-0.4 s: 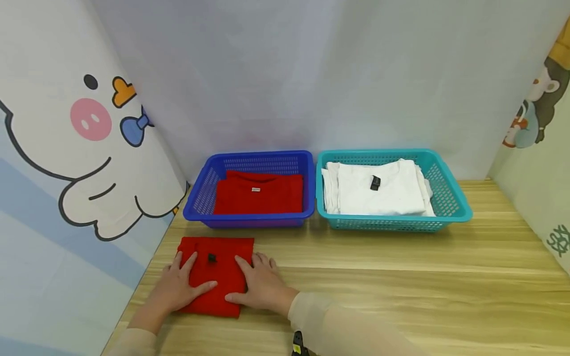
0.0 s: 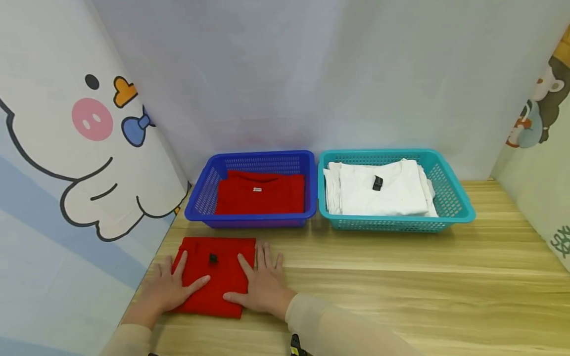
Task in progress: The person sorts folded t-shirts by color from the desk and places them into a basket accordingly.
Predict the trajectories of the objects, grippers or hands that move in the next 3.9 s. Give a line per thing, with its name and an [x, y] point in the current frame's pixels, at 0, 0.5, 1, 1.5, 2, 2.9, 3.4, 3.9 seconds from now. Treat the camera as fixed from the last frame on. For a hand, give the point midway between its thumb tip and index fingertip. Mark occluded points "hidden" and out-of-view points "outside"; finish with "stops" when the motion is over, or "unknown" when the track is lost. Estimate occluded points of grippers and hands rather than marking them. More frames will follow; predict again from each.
folded red t-shirt with black tag: [213, 277] [214, 277] [214, 278] [223, 279] [229, 277] [240, 239] [253, 194] [256, 183]
left hand: [198, 259] [203, 258] [200, 257] [204, 264] [207, 263] [214, 223] [227, 180] [233, 173]
right hand: [232, 267] [230, 271] [233, 267] [244, 261] [252, 257] [267, 219] [276, 176] [278, 172]

